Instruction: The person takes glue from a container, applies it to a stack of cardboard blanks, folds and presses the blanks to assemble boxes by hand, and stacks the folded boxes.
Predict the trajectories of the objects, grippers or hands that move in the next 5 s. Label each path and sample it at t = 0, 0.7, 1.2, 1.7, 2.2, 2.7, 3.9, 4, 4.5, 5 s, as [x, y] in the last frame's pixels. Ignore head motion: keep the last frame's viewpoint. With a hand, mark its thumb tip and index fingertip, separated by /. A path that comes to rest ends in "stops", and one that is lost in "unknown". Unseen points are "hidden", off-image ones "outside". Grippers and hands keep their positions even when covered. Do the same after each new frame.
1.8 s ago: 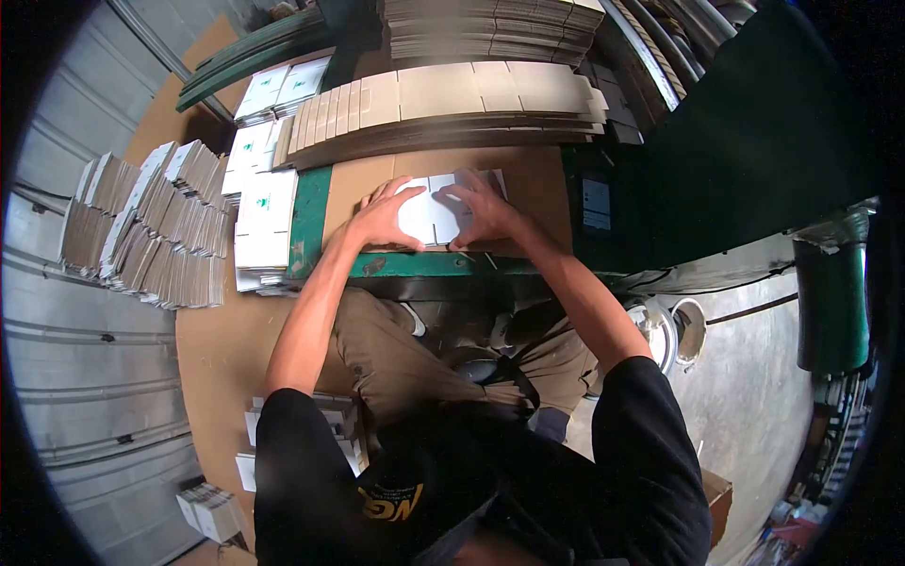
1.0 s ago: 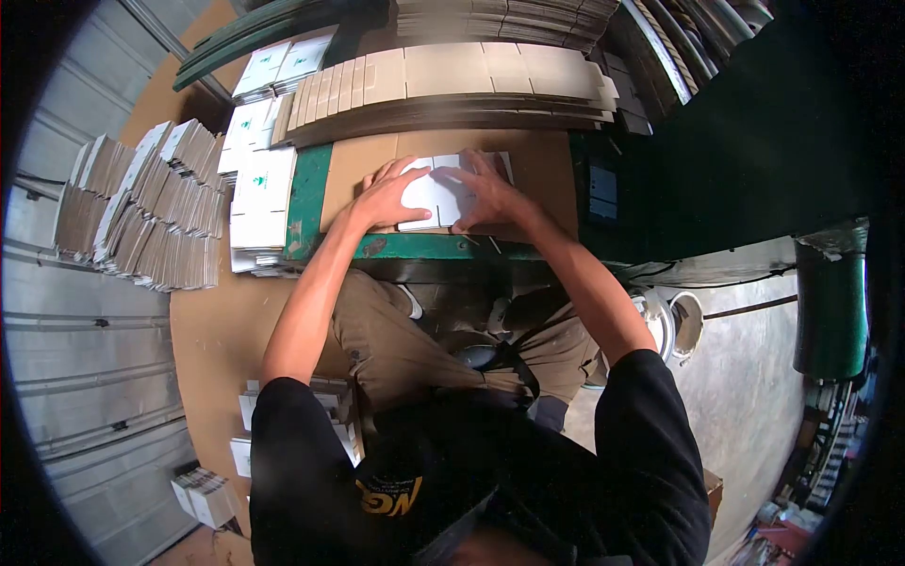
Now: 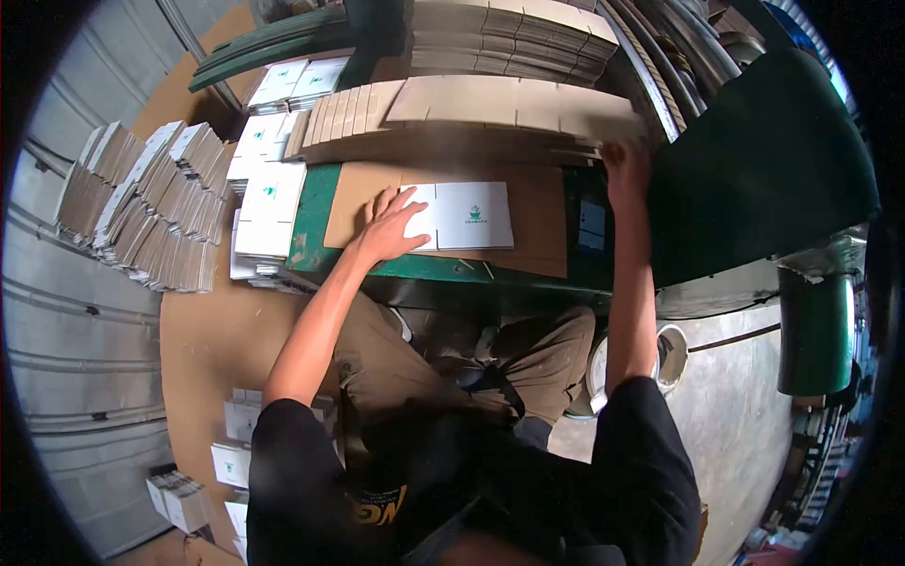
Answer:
white and brown cardboard box blank: [512, 109] [434, 213] [441, 213] [457, 214] [456, 214] [456, 215] [459, 214] [459, 214] hidden hidden
white and brown cardboard box blank: hidden [497, 106] [497, 106] [497, 106] [497, 106] [497, 106] [511, 106] [512, 118] [434, 209] [443, 211]
left hand: [426, 243]/[424, 207] [421, 241]/[419, 210] [408, 246]/[383, 201] [422, 253]/[432, 190] [428, 234]/[430, 196] [429, 234]/[431, 194] [428, 234]/[432, 206] [428, 235]/[431, 207] [424, 238]/[423, 211] [411, 250]/[390, 216]
right hand: [605, 145]/[615, 134] [459, 253]/[448, 200] [455, 257]/[446, 200] [456, 258]/[448, 198] [455, 255]/[448, 197] [454, 258]/[436, 197] [592, 135]/[601, 137] [601, 154]/[603, 149] [463, 248]/[460, 198] [460, 255]/[452, 195]

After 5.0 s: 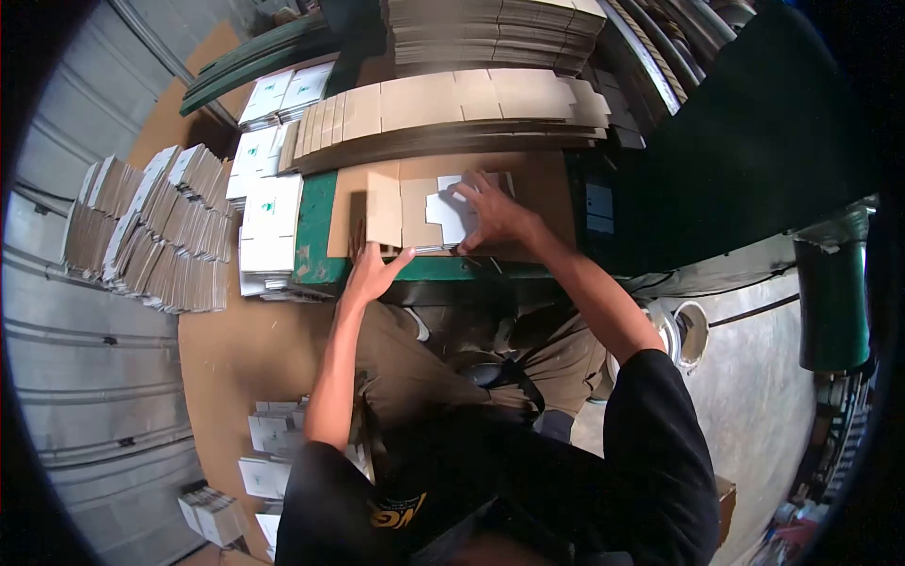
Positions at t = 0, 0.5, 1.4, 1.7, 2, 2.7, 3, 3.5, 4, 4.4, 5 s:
white and brown cardboard box blank: [472, 95] [472, 95] [472, 95] [475, 94] [479, 131] [436, 207] [446, 209] [463, 206] [464, 207] [461, 210] [469, 238]
left hand: [413, 253]/[389, 220] [424, 253]/[429, 189] [430, 238]/[430, 191] [430, 237]/[430, 200] [429, 238]/[428, 200] [430, 244]/[421, 210] [420, 250]/[398, 207] [427, 250]/[434, 184] [434, 234]/[434, 189] [436, 234]/[422, 176] [436, 234]/[423, 192]
right hand: [464, 253]/[450, 192] [464, 254]/[451, 193] [479, 140]/[503, 120] [551, 114]/[587, 114] [588, 143]/[589, 137] [467, 248]/[452, 188] [465, 253]/[449, 193] [467, 255]/[451, 190] [464, 253]/[449, 191] [461, 255]/[438, 199] [539, 107]/[577, 111]

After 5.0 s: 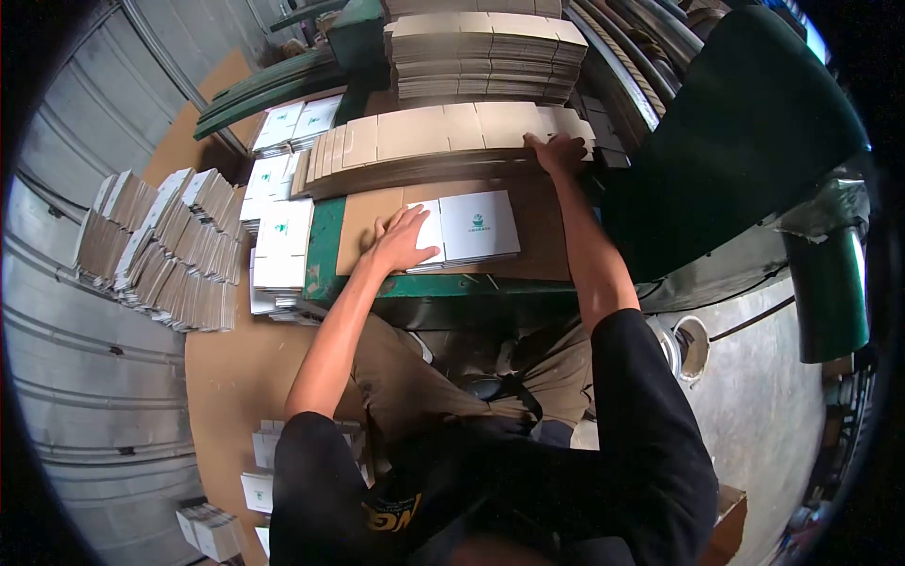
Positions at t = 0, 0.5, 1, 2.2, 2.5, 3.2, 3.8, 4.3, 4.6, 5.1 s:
white and brown cardboard box blank: [455, 127] [466, 207] [436, 226] [459, 223] [459, 222] [462, 224] [455, 235] [455, 235] [455, 235] hidden
white and brown cardboard box blank: hidden [441, 130] [441, 130] [441, 130] [441, 130] [441, 130] [444, 129] [475, 142] [449, 217] [444, 223]
left hand: [436, 252]/[424, 215] [434, 254]/[424, 243] [430, 256]/[426, 228] [438, 248]/[433, 202] unknown
right hand: [528, 134]/[564, 136] [543, 194]/[549, 173] [465, 263]/[450, 210] [460, 263]/[450, 206] [462, 266]/[450, 208] [459, 282]/[440, 241] [512, 133]/[544, 134] [578, 151]/[569, 149] [488, 243]/[478, 204] [470, 261]/[454, 204]

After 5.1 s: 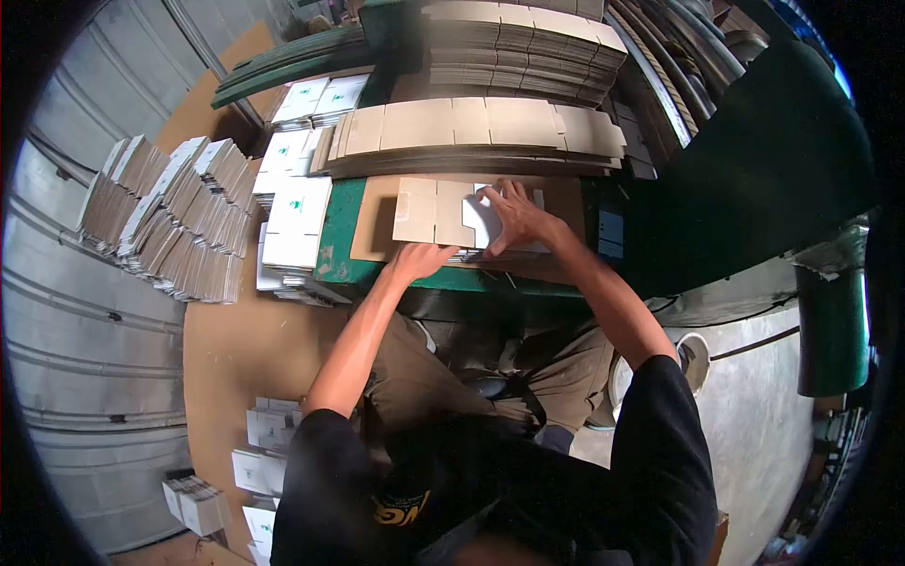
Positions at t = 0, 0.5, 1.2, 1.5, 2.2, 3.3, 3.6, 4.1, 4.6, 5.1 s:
white and brown cardboard box blank: [467, 215] [482, 219] [486, 220] [485, 221] [493, 219] [468, 252] hidden hidden hidden hidden
white and brown cardboard box blank: [454, 122] [454, 122] [454, 122] [454, 122] [454, 122] [475, 209] [471, 213] [488, 215] stops
left hand: [457, 246]/[454, 218] [456, 248]/[449, 205] [464, 238]/[464, 194] [463, 240]/[463, 198] [465, 238]/[463, 196] [457, 241]/[453, 212] [457, 245]/[457, 216] [462, 245]/[457, 193] [457, 253]/[469, 191] [465, 241]/[470, 194]
right hand: [491, 257]/[480, 197] [491, 261]/[482, 196] [486, 257]/[485, 190] [483, 259]/[481, 187] [517, 148]/[540, 140] [498, 254]/[496, 201] [495, 253]/[485, 203] [495, 260]/[487, 204] [496, 255]/[493, 202] [496, 260]/[485, 201]

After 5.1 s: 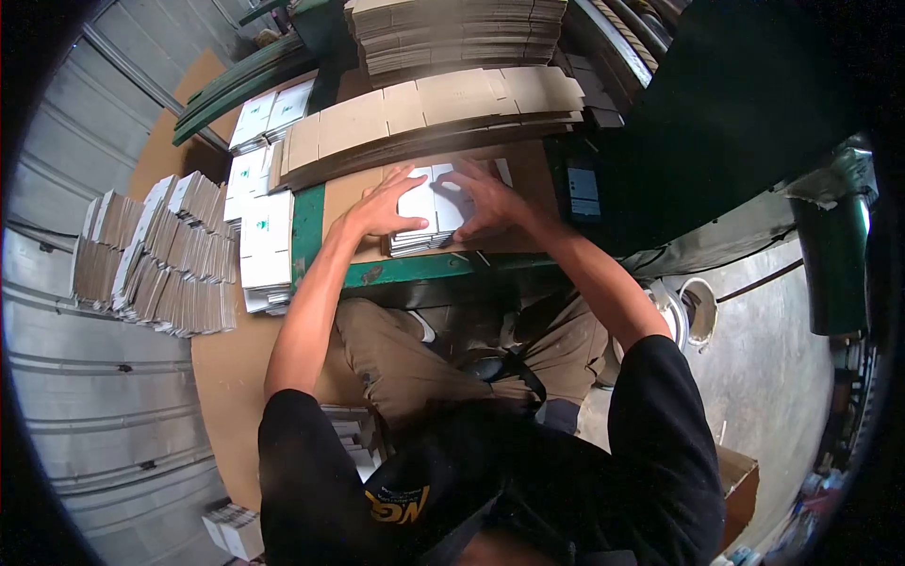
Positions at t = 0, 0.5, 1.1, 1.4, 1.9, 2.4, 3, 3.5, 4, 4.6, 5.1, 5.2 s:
white and brown cardboard box blank: [390, 112] [390, 112] [390, 112] [390, 112] [390, 112] [390, 112] [392, 110] [428, 107] [435, 194] [435, 192] [428, 121] [429, 137]
right hand: [460, 242]/[438, 183] [457, 242]/[425, 196] [443, 247]/[432, 205] [442, 240]/[432, 204] [442, 239]/[431, 187] [447, 241]/[434, 210] [461, 108]/[503, 104] [525, 105]/[526, 101] [461, 229]/[453, 186] [465, 234]/[449, 174] [455, 177]/[459, 118] [449, 198]/[452, 136]

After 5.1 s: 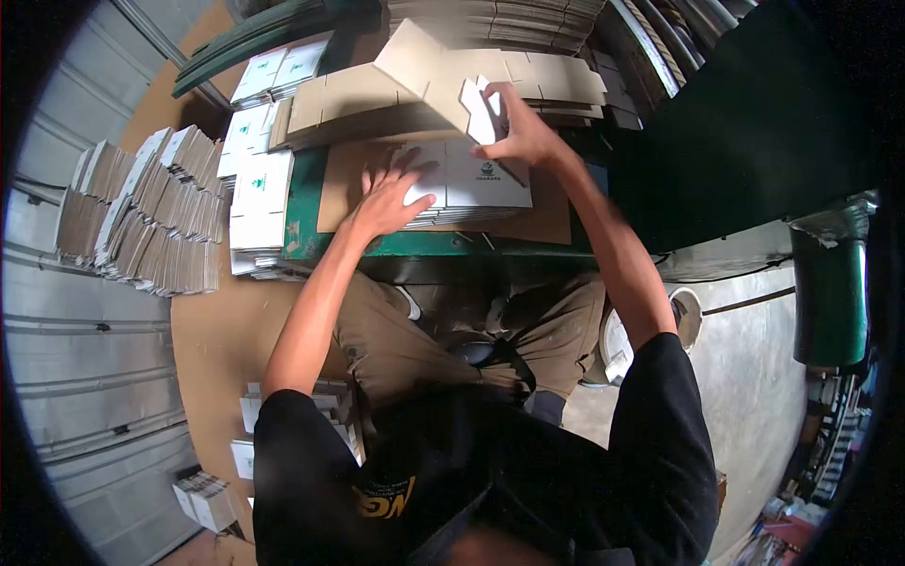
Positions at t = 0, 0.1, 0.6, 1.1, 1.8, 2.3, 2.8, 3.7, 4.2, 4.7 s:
white and brown cardboard box blank: [450, 93] [448, 109] [436, 167] [436, 171] [467, 169] [471, 168] [471, 167] [463, 172] [455, 198] [455, 198]
white and brown cardboard box blank: [375, 89] [375, 89] [375, 89] [375, 89] [375, 89] [375, 89] [375, 89] [375, 89] [407, 82] [456, 153]
left hand: [433, 201]/[432, 165] [434, 199]/[429, 167] [431, 205]/[429, 176] [427, 212]/[421, 193] [427, 213]/[435, 148] [421, 214]/[433, 151] [423, 216]/[432, 151] [432, 197]/[433, 148] [431, 198]/[429, 161] [427, 197]/[422, 172]
right hand: [476, 154]/[487, 95] [467, 174]/[476, 112] [467, 210]/[458, 147] [465, 213]/[451, 152] [466, 216]/[453, 152] [467, 214]/[454, 153] [464, 214]/[454, 151] [443, 203]/[443, 173] [480, 92]/[525, 89] [587, 137]/[588, 129]

